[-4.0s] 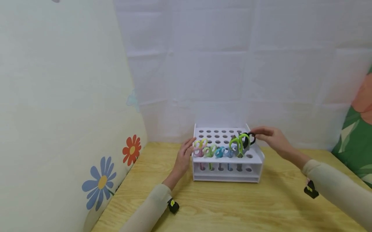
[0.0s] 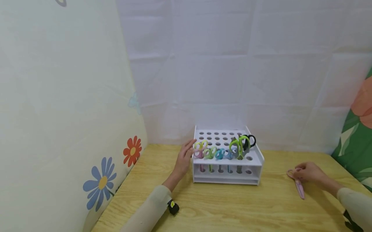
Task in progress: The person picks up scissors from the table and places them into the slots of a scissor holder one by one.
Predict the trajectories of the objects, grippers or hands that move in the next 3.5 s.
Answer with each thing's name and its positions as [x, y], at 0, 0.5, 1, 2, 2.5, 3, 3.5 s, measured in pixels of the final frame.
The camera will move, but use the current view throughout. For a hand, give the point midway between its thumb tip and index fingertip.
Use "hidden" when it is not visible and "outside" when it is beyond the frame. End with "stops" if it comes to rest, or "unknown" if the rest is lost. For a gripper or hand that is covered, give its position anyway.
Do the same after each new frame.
pink scissors: [298, 183] [294, 183] [290, 176] [271, 149] [261, 145] [257, 148] hidden
right hand: [289, 172] [285, 170] [280, 163] [268, 137] [259, 136] [251, 144] unknown

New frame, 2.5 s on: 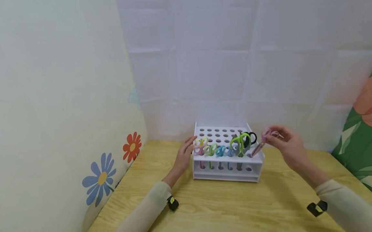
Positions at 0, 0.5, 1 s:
right hand: [260, 134] [251, 141] unknown

